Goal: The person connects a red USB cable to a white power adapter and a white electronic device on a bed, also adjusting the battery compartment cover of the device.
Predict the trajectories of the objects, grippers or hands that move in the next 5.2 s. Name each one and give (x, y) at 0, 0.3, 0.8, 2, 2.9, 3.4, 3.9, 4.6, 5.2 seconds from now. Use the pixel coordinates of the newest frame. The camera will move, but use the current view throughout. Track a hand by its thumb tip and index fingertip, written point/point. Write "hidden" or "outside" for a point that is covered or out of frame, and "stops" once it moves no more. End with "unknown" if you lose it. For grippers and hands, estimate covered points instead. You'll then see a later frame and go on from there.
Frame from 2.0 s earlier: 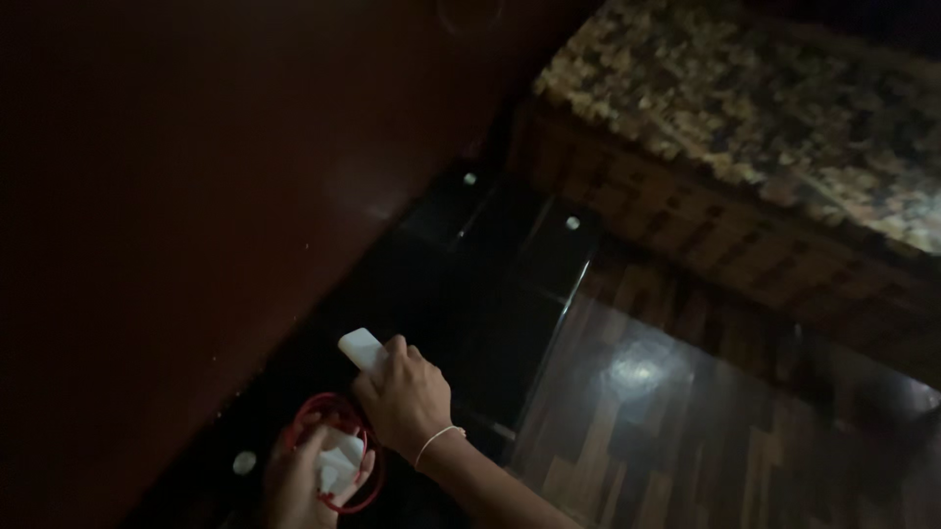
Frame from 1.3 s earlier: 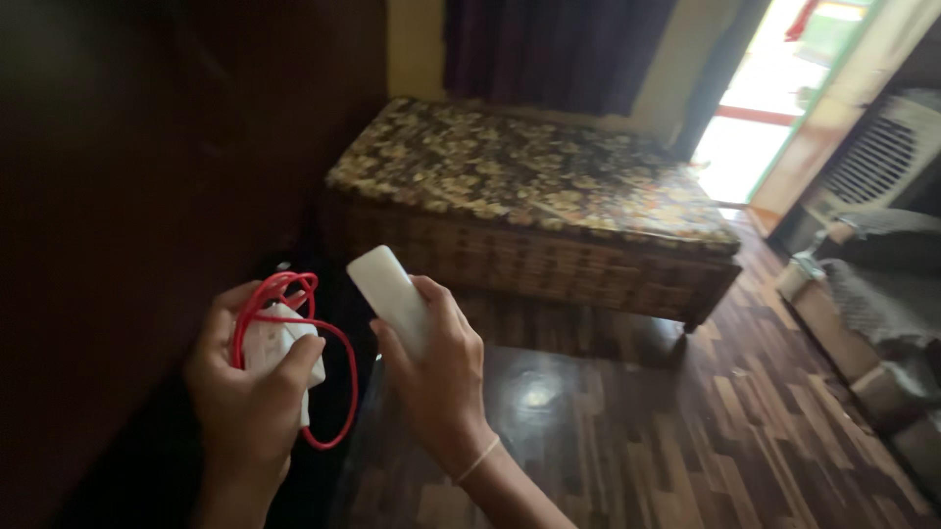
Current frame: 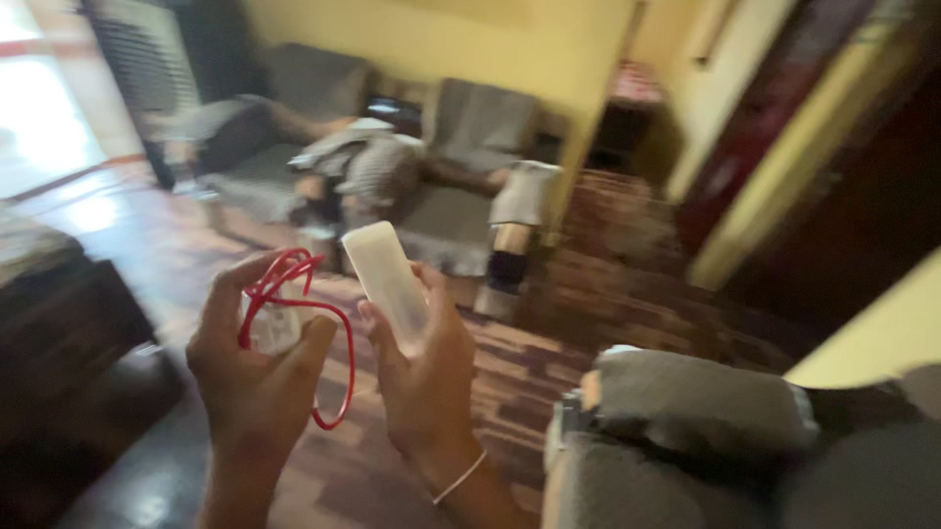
white remote control: (388, 285) (832, 375) outside outside hidden hidden outside outside (794, 194)
white power adapter: (273, 316) (666, 361) outside outside outside outside outside (872, 323) (743, 234)
red USB cable: (288, 294) (682, 339) outside outside outside outside outside (868, 305) (737, 223)
left hand: (321, 323)/(281, 266) (712, 371)/(701, 301) outside outside outside outside outside (875, 301)/(864, 283) (741, 222)/(731, 207)
right hand: (364, 304)/(407, 266) (801, 390)/(865, 358) outside outside unknown

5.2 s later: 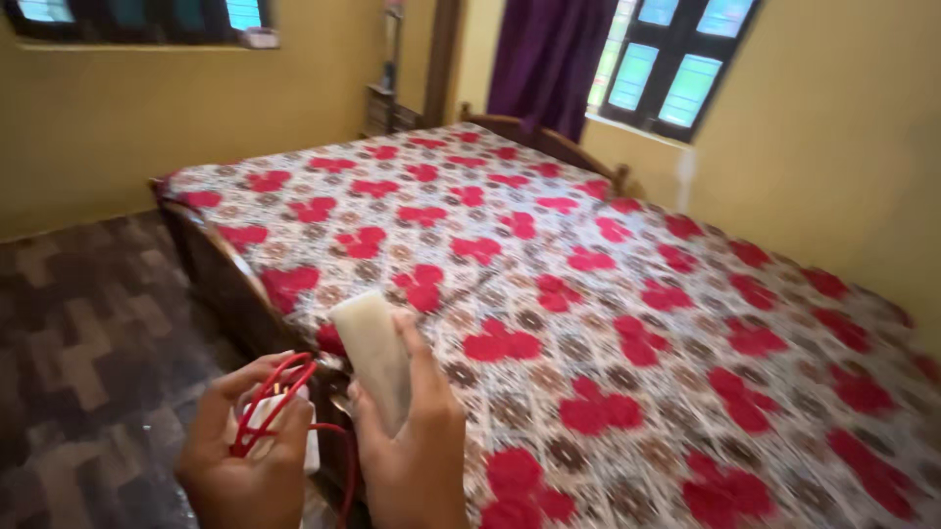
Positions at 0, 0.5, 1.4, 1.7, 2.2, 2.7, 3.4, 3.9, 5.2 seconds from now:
white remote control: (376, 357) (276, 252) (106, 101) (116, 73) (137, 47) (236, 38) (374, 40) (427, 58) (327, 201)
white power adapter: (279, 423) (213, 304) (34, 145) (46, 108) (98, 76) (207, 58) (356, 52) (427, 69) (359, 213)
red USB cable: (275, 398) (205, 271) (17, 108) (33, 75) (93, 53) (207, 45) (362, 47) (432, 64) (350, 194)
left hand: (297, 395)/(271, 366) (223, 277)/(196, 257) (37, 114)/(12, 99) (45, 81)/(25, 67) (100, 55)/(89, 44) (215, 50)/(212, 42) (367, 51)/(369, 44) (434, 70)/(439, 65) (352, 199)/(354, 205)
right hand: (361, 385)/(405, 313) (261, 259)/(287, 201) (89, 92)/(105, 60) (96, 65)/(115, 41) (116, 39)/(132, 20) (220, 34)/(236, 19) (363, 39)/(378, 29) (420, 56)/(428, 51) (343, 181)/(324, 178)

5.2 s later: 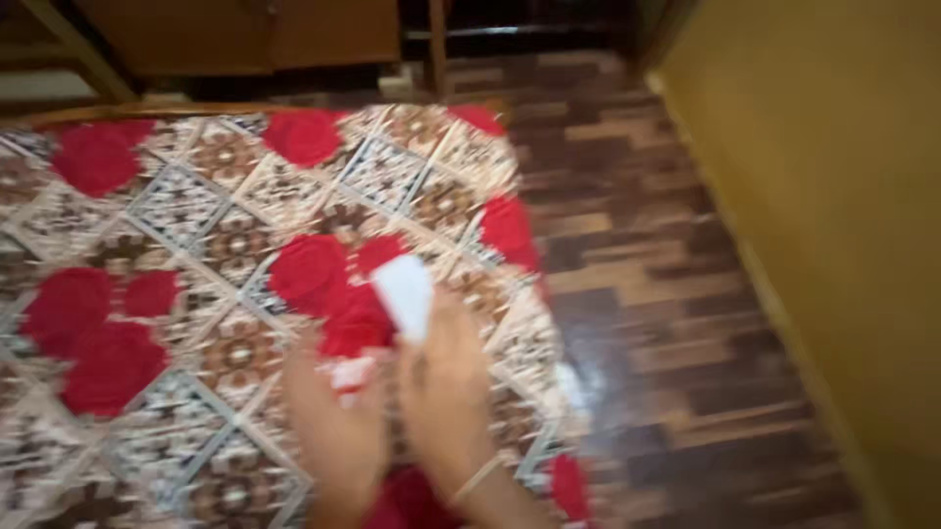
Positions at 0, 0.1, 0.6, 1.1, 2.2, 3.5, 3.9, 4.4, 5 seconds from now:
white remote control: (407, 298) (426, 334) (459, 361) (459, 361) (459, 361) (459, 361) (459, 361) (459, 361) (450, 353)
white power adapter: (350, 370) (393, 371) (405, 366) (405, 366) (405, 382) (375, 389) (345, 408) (363, 502) (363, 502)
red USB cable: (353, 338) (380, 361) (392, 402) (378, 337) (357, 346) (323, 329) (323, 352) (314, 358) (320, 321)
white battery cover: hidden hidden hidden hidden hidden (465, 390) (465, 390) (465, 390) (444, 388)
left hand: (379, 362)/(309, 331) (401, 406)/(341, 355) (396, 430)/(378, 391) (329, 374)/(334, 365) (416, 393)/(403, 350) (377, 404)/(389, 361) (354, 403)/(345, 366) (386, 416)/(376, 428) (346, 390)/(330, 377)
right hand: (407, 339)/(439, 288) (405, 376)/(444, 328) (392, 447)/(415, 394) (412, 425)/(430, 381) (411, 412)/(419, 372) (393, 414)/(412, 421) (412, 436)/(422, 439) (439, 430)/(436, 396) (423, 395)/(422, 395)

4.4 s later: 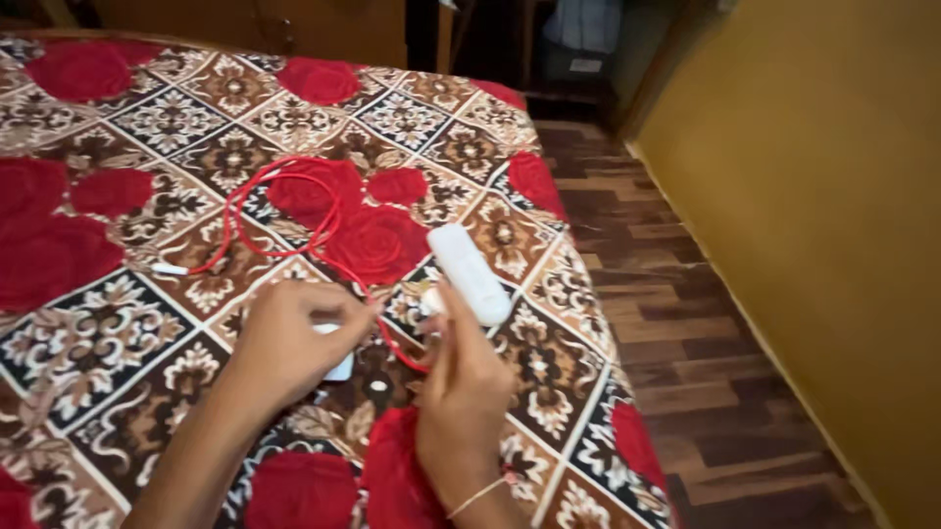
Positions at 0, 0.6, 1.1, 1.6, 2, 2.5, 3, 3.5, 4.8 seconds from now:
white remote control: (469, 275) (462, 254) (425, 239) (369, 274) (349, 279) (350, 280) (347, 275) (408, 227) (367, 297)
red USB cable: (294, 213) (369, 190) stops
white battery cover: (479, 289) (455, 272) (433, 255) (382, 282) (367, 293) (360, 293) (304, 287) (232, 292) (206, 285)
left hand: (374, 312)/(356, 334) (330, 258)/(311, 239) (405, 284)/(365, 215) (390, 302)/(332, 227) (381, 316)/(322, 242) (378, 301)/(332, 248) (317, 293)/(329, 255) (275, 270)/(246, 268) (355, 311)/(349, 266)
right hand: (445, 323)/(445, 282) (428, 279)/(428, 276) (417, 275)/(453, 222) (389, 308)/(390, 258) (379, 330)/(354, 262) (381, 331)/(366, 267) (357, 320)/(359, 264) (433, 269)/(447, 229) (384, 304)/(379, 281)

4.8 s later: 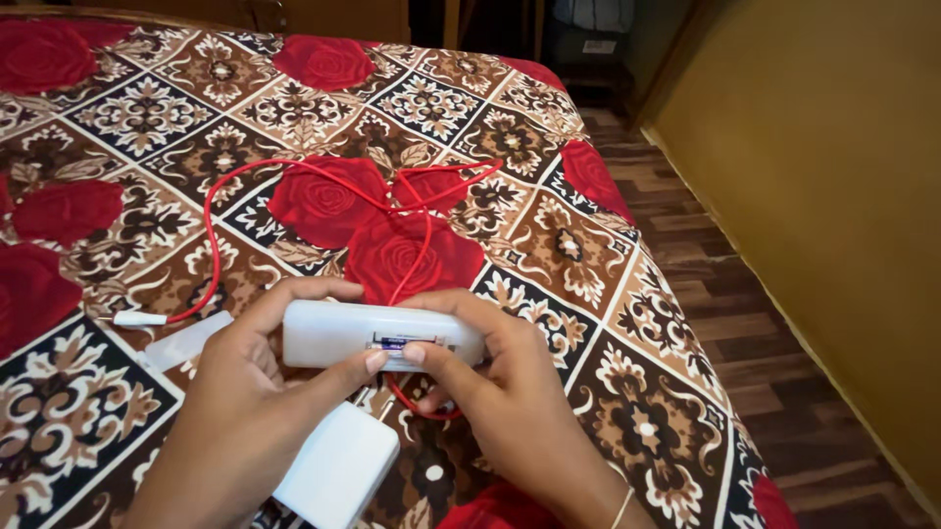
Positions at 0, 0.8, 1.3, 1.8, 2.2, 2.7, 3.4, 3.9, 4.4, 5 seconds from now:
white remote control: (382, 336) (376, 339) (333, 316) (339, 345) (332, 321) (336, 322) (376, 326) (378, 320) (368, 305) (282, 297)
left hand: (372, 363)/(361, 302) (361, 328)/(316, 249) (298, 292)/(292, 268) (314, 311)/(307, 294) (284, 290)/(281, 278) (292, 299)/(268, 285) (371, 353)/(344, 252) (359, 350)/(364, 321) (363, 328)/(309, 252) (277, 276)/(295, 245)
right hand: (413, 356)/(402, 324) (402, 343)/(391, 328) (359, 378)/(392, 263) (388, 435)/(356, 356) (392, 407)/(364, 351) (340, 434)/(400, 294) (339, 398)/(420, 265) (302, 452)/(373, 296) (430, 347)/(421, 283) (387, 405)/(359, 378)

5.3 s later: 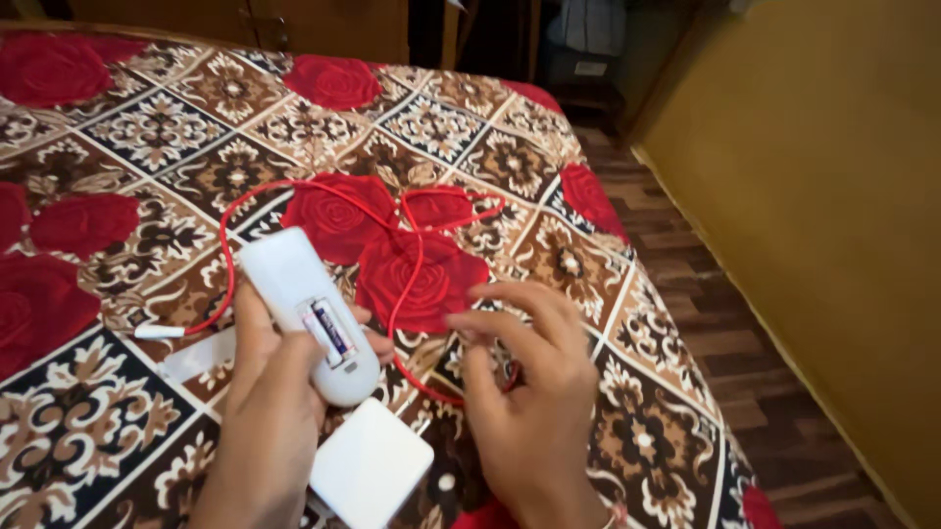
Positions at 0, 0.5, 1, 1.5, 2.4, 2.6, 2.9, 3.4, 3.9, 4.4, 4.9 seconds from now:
white remote control: (309, 316) (351, 314) (350, 305) (281, 287) (339, 315) (348, 320) (346, 319) (351, 322) (342, 323) (340, 325) (285, 314)
white battery cover: (198, 356) (277, 337) (353, 318) (426, 300) (381, 321) (381, 326) (381, 326) (383, 331) (379, 327) (366, 330) (318, 320)
left hand: (317, 341)/(292, 258) (362, 364)/(334, 277) (340, 323)/(363, 285) (289, 318)/(262, 246) (310, 322)/(312, 288) (329, 328)/(316, 296) (330, 331)/(316, 294) (337, 332)/(326, 302) (346, 337)/(313, 302) (336, 339)/(307, 301) (255, 311)/(206, 259)
right hand: (478, 345)/(462, 318) (214, 353)/(188, 305) (164, 323)/(184, 310) (417, 329)/(434, 255) (403, 317)/(397, 302) (406, 329)/(403, 311) (409, 328)/(400, 311) (411, 332)/(403, 315) (402, 326)/(428, 286) (395, 334)/(388, 296) (418, 319)/(428, 275)

